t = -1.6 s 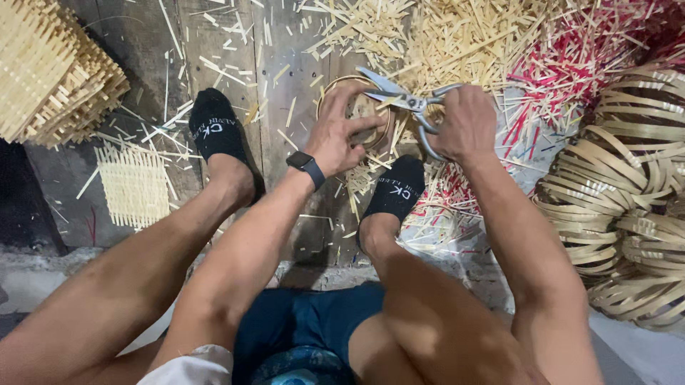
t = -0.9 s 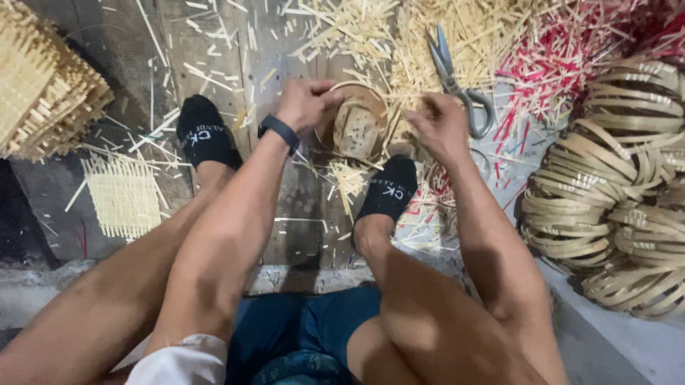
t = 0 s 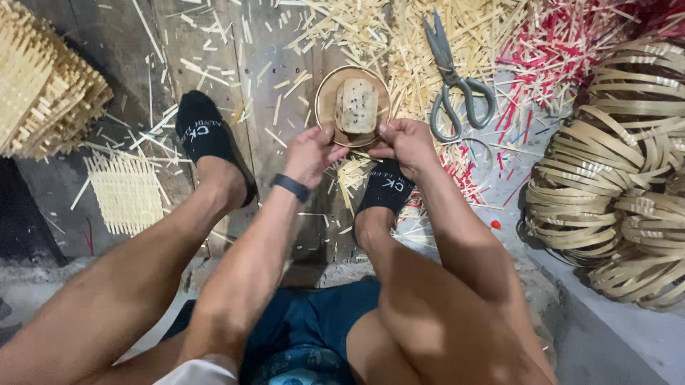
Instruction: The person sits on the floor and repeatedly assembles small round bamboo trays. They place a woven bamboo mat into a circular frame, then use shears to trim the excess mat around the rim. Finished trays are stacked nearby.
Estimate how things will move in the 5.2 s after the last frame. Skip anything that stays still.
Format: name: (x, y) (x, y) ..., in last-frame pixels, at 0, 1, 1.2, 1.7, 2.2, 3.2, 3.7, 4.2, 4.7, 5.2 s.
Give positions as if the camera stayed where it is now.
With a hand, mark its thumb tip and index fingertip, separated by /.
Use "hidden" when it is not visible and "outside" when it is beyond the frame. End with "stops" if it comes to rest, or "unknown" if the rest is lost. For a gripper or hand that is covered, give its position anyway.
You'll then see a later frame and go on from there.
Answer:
round wooden mold with block handle: (354, 106) (371, 121) (400, 119) (366, 101) (344, 89) (344, 89) hidden hidden hidden hidden
small round bamboo tray: (352, 107) (346, 101) (289, 20) hidden hidden hidden hidden hidden hidden hidden
woven bamboo mat: (16, 75) (16, 75) (16, 75) (16, 75) (16, 75) outside (336, 100) (333, 102) (329, 103) (325, 105)
left hand: (331, 123)/(339, 123) (328, 72)/(332, 83) outside (337, 69)/(330, 77) (83, 17)/outside outside (325, 157)/(340, 136) (303, 104)/(295, 87) (302, 107)/(291, 92) (329, 146)/(324, 144)
right hand: (380, 124)/(377, 133) (385, 110)/(377, 100) (422, 117)/(399, 103) (400, 101)/(374, 96) (374, 107)/(370, 112) (377, 109)/(371, 116) (379, 102)/(387, 100) (371, 108)/(377, 106) (367, 112)/(378, 111) (366, 112)/(377, 111)

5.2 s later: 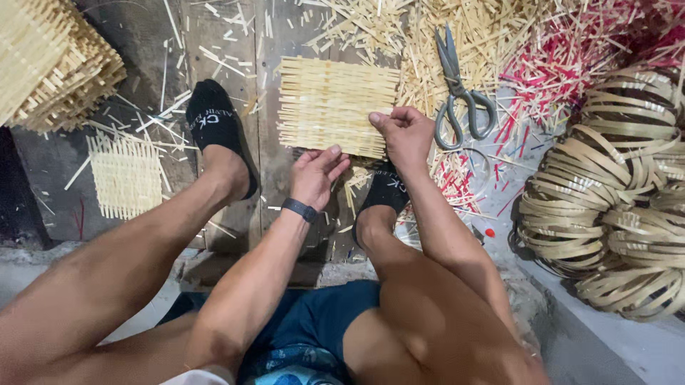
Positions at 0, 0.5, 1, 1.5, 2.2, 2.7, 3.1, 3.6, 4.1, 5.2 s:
thin bamboo rim hoop: (468, 171) (468, 171) (468, 171) (403, 182) (374, 148) (369, 156) (367, 135) (347, 104) stops
left hand: (335, 147)/(331, 145) (324, 156)/(320, 156) (369, 185)/(365, 175) (408, 125)/(409, 133) (339, 73)/(355, 95) (352, 87)/(336, 110) (322, 71)/(321, 77) (309, 92)/(307, 79) (310, 92)/(304, 81) (316, 82)/(309, 81)
right hand: (374, 116)/(384, 117) (408, 126)/(411, 121) (446, 191)/(449, 190) (422, 142)/(431, 134) (421, 101)/(412, 96) (410, 106)/(405, 136) (422, 117)/(420, 116) (383, 103)/(389, 97) (383, 105)/(389, 98) (380, 94)/(385, 92)

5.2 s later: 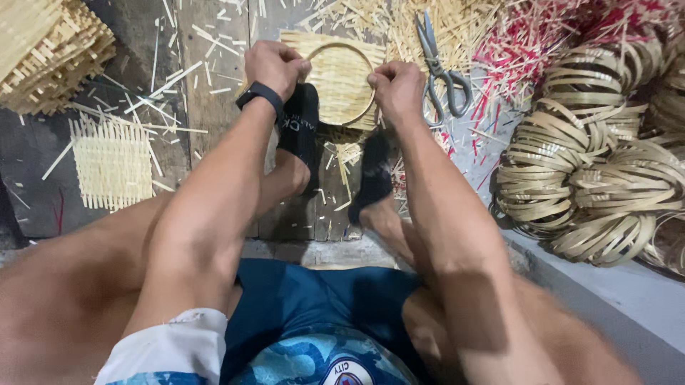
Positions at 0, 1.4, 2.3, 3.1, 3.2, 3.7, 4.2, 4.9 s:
metal shears: (435, 67) (435, 67) (435, 67) (435, 67) (435, 67) (435, 67) (435, 67) (435, 82)
round wooden mold with block handle: hidden hidden hidden hidden hidden hidden (333, 78) (351, 81)
woven bamboo mat: (333, 79) (333, 79) (333, 79) (333, 79) (333, 79) (333, 79) (333, 86) (348, 70)
left hand: (309, 59)/(303, 59) (362, 35)/(359, 30) (357, 37)/(353, 37) (362, 38)/(353, 39) (363, 32)/(351, 39) (363, 35)/(350, 41) (333, 109)/(338, 111) (361, 98)/(361, 51)
right hand: (370, 70)/(374, 69) (334, 114)/(329, 125) (333, 118)/(329, 132) (391, 66)/(391, 73) (377, 99)/(368, 112) (359, 106)/(355, 109) (558, 6)/(566, 25) (429, 110)/(440, 98)

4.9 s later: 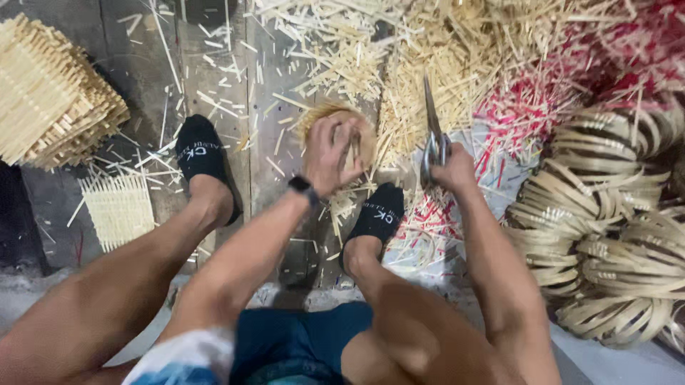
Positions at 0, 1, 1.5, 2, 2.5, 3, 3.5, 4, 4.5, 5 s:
metal shears: (435, 137) (396, 141) (395, 141) (404, 140) (396, 142) (403, 147) (402, 146) (407, 135) (450, 132) (450, 132)
round wooden mold with block handle: (345, 141) (348, 148) (346, 150) (341, 151) (344, 153) (342, 152) (335, 150) (338, 148) (351, 168) (351, 168)
woven bamboo mat: (338, 135) (345, 139) (341, 147) (337, 148) (339, 149) (339, 149) (333, 148) (337, 147) (341, 158) (351, 171)
thin bamboo rim hoop: (339, 140) (344, 145) (341, 148) (337, 148) (339, 149) (339, 149) (333, 148) (337, 147) (341, 158) (351, 171)
left hand: (355, 155)/(353, 116) (341, 165)/(339, 126) (341, 166)/(350, 130) (349, 175)/(362, 141) (350, 178)/(343, 135) (342, 177)/(344, 134) (347, 175)/(349, 144) (352, 173)/(357, 147) (340, 128)/(335, 115) (347, 144)/(344, 135)
right hand: (431, 162)/(442, 149) (410, 158)/(427, 146) (411, 154)/(427, 145) (418, 151)/(434, 145) (418, 153)/(428, 144) (420, 159)/(435, 151) (418, 156)/(431, 149) (420, 152)/(434, 147) (390, 160)/(395, 152) (373, 152)/(377, 152)

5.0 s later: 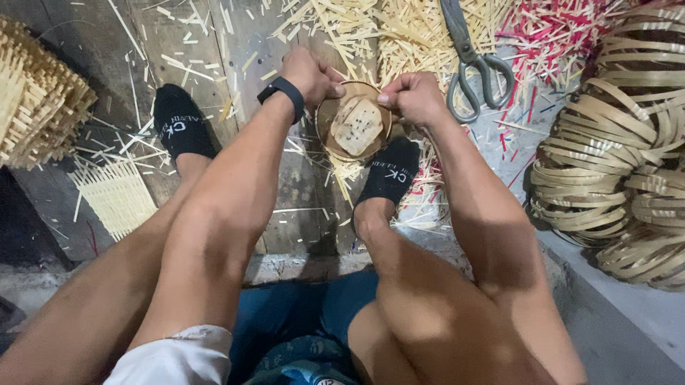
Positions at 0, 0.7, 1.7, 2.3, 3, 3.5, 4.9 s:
round wooden mold with block handle: (355, 123) (342, 99) (345, 102) (345, 103) (345, 107) (352, 105) (411, 99)
woven bamboo mat: (353, 121) (343, 100) (344, 100) (344, 100) (343, 107) (341, 107) (280, 92)
thin bamboo rim hoop: (353, 121) (343, 100) (344, 100) (344, 100) (343, 107) (341, 107) (280, 92)
left hand: (344, 89)/(340, 79) (326, 125)/(330, 119) (322, 107)/(322, 60) (321, 93)/(316, 64) (315, 91)/(310, 90) (316, 110)/(309, 87) (223, 58)/(283, 59)
right hand: (377, 95)/(381, 94) (381, 114)/(381, 117) (372, 126)/(372, 135) (376, 118)/(383, 117) (375, 112)/(381, 116) (362, 119)/(384, 89) (448, 111)/(412, 104)

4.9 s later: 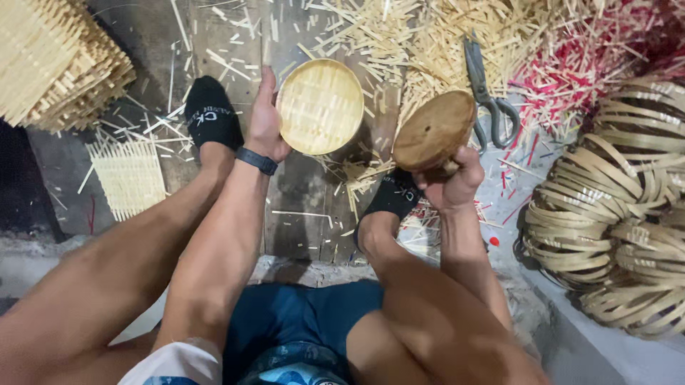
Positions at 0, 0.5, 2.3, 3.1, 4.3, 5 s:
round wooden mold with block handle: (433, 133) (385, 155) (378, 131) (343, 118) stops
woven bamboo mat: (320, 107) (323, 119) outside stops
thin bamboo rim hoop: (320, 107) (323, 119) outside stops
left hand: (264, 69)/(316, 79) (277, 67)/(333, 95) (364, 82)/(365, 105) (242, 216)/(180, 206) (233, 189)/(211, 167) (41, 62)/(34, 54)
right hand: (461, 148)/(428, 137) (401, 162)/(388, 156) (398, 130)/(388, 115) (623, 226)/outside (355, 226)/(361, 198) (402, 140)/(407, 126)

